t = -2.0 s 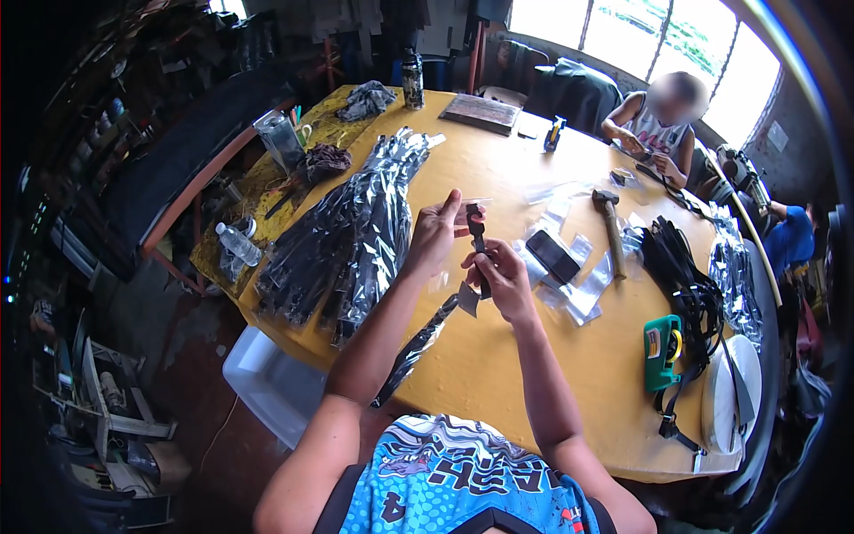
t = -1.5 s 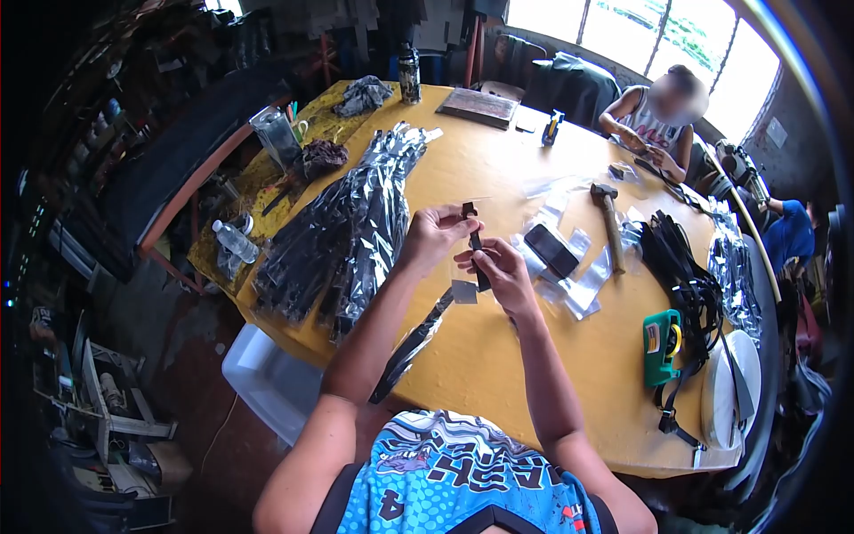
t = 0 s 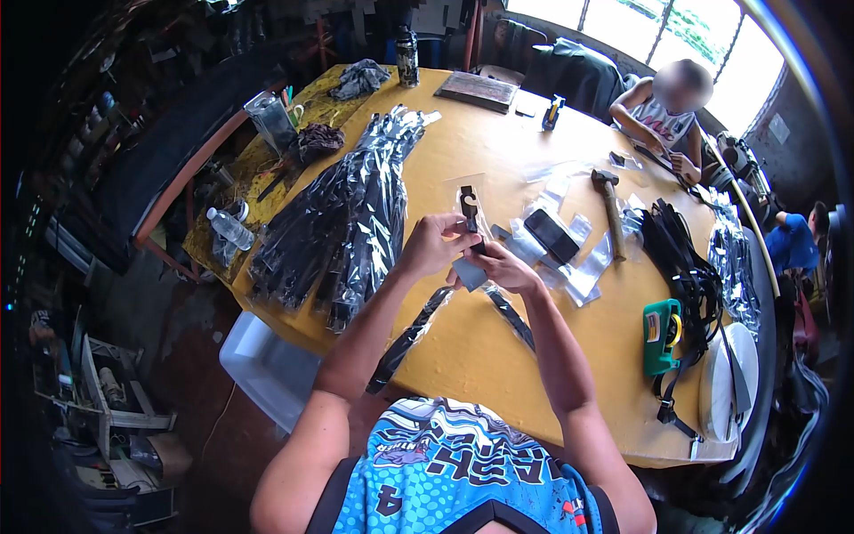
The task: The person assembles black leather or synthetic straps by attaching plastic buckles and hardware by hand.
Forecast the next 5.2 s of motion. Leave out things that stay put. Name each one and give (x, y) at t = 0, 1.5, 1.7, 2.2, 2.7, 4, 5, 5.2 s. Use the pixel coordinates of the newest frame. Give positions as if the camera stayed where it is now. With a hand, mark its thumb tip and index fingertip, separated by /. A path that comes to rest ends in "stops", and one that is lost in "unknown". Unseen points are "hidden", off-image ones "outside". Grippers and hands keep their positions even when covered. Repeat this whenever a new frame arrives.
black belt with hanger hook in long plastic wrap: (470, 271) (470, 280) (470, 282) (469, 287) stops
short clear plastic sleeve: (466, 195) (461, 187) (459, 189) (462, 191) (463, 197) (458, 199) (468, 214) (468, 217)
left hand: (476, 239)/(474, 232) (470, 221)/(469, 219) (465, 218)/(464, 215) (469, 216)/(466, 217) (474, 224)/(473, 223) (473, 214)/(462, 183) (478, 233)/(471, 218) (475, 245)/(472, 230)
right hand: (465, 253)/(454, 264) (471, 256)/(463, 244) (472, 263)/(463, 255) (471, 274)/(460, 266) (476, 265)/(466, 256) (478, 266)/(468, 260) (473, 265)/(466, 260) (476, 262)/(473, 255)

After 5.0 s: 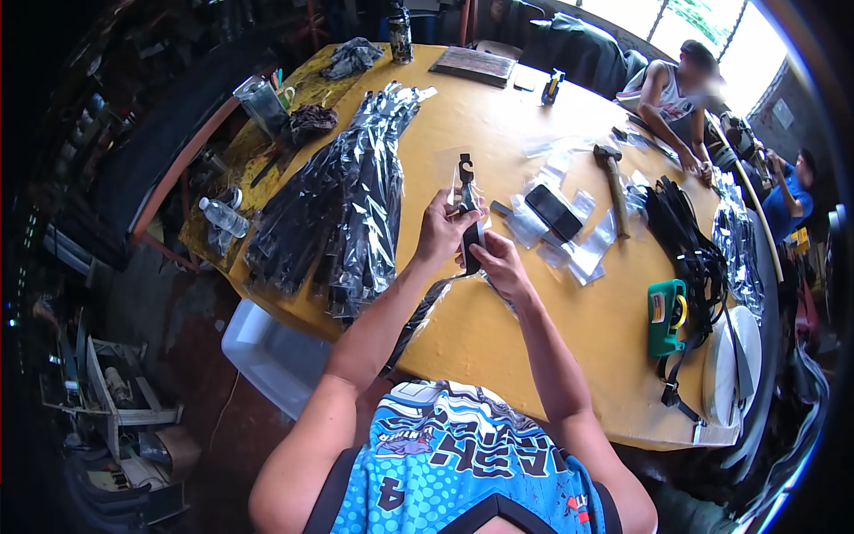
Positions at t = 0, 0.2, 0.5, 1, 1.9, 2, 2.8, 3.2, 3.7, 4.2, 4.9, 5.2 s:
black belt with hanger hook in long plastic wrap: (472, 270) (475, 269) (470, 263) (464, 254) (471, 248) (474, 252) (474, 259) stops
short clear plastic sleeve: (466, 191) (466, 194) (460, 185) (462, 193) (458, 206) (454, 209) (461, 209) (460, 210) (463, 213) stops
left hand: (477, 211)/(469, 196) (474, 223)/(471, 208) (470, 219)/(469, 210) (473, 227)/(470, 220) (472, 222)/(475, 224) (474, 233)/(477, 236) (472, 265)/(470, 265) (472, 262)/(466, 258) (472, 262)/(468, 258) (468, 262)/(468, 258) (467, 267)/(465, 263) (468, 270)/(466, 263)
right hand: (472, 245)/(465, 240) (476, 242)/(472, 234) (471, 248)/(474, 239) (470, 255)/(475, 244) (478, 249)/(479, 252) (480, 252)/(481, 257) (477, 249)/(483, 255) (475, 242)/(479, 250) (476, 249)/(481, 255) (478, 258)/(481, 257) stops

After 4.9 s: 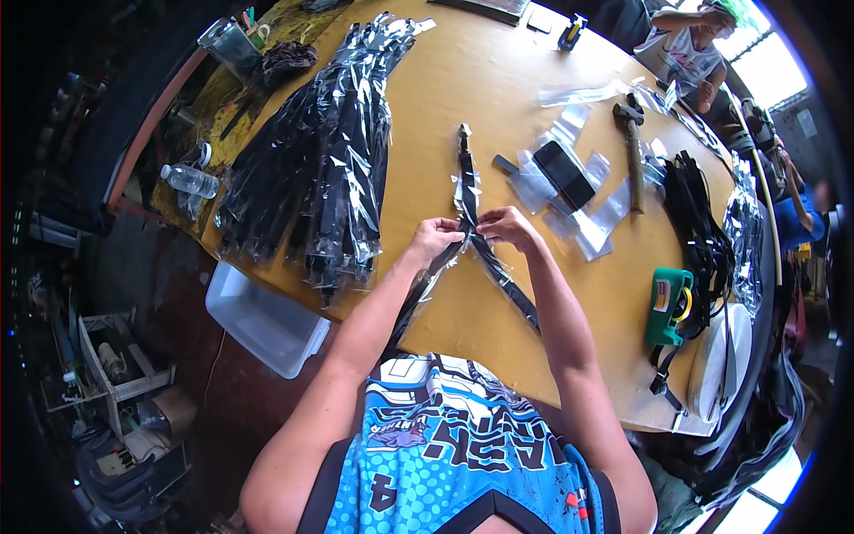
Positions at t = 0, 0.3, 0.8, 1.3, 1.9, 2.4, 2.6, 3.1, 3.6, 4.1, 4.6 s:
right hand: (478, 228)/(478, 224) (476, 229)/(479, 224) (502, 230)/(503, 226) (692, 340)/(692, 342) (680, 334)/(677, 335) (679, 347)/(675, 347) (678, 350)/(675, 350) (677, 350)/(675, 351) (674, 346)/(671, 347) (672, 343)/(669, 345) (605, 311)/(605, 311)

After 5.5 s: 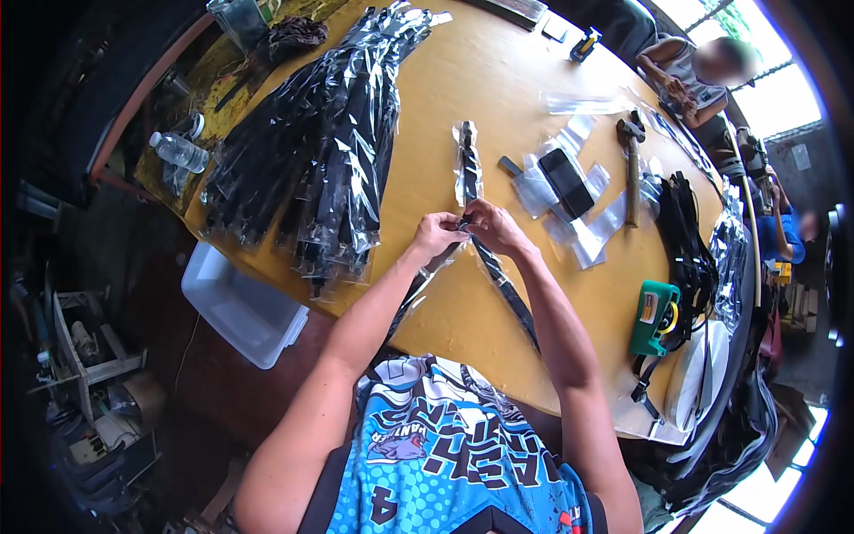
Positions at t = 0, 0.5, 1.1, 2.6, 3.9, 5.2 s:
black belt with hanger hook in long plastic wrap: (468, 224) (468, 226) (469, 223) (473, 230) (474, 255) (469, 244)
short clear plastic sleeve: (468, 164) (467, 164) (463, 164) (474, 176) (481, 184) (458, 182)
left hand: (467, 236)/(464, 225) (468, 237)/(466, 226) (467, 230)/(468, 225) (473, 236)/(470, 232) (479, 259)/(479, 254) (470, 245)/(469, 236)
right hand: (471, 227)/(470, 214) (472, 228)/(471, 216) (471, 226)/(471, 214) (483, 232)/(483, 224) (503, 166)/(498, 158) (508, 264)/(514, 262)

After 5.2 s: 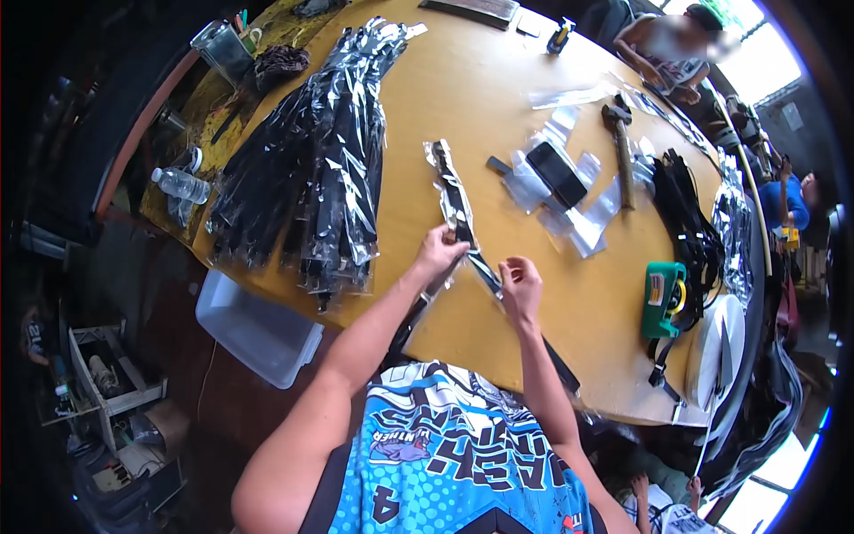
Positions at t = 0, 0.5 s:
short clear plastic sleeve: (448, 187) (480, 211)
left hand: (466, 246)/(465, 237) (481, 224)/(481, 212)
right hand: (504, 260)/(510, 258) (470, 257)/(496, 236)

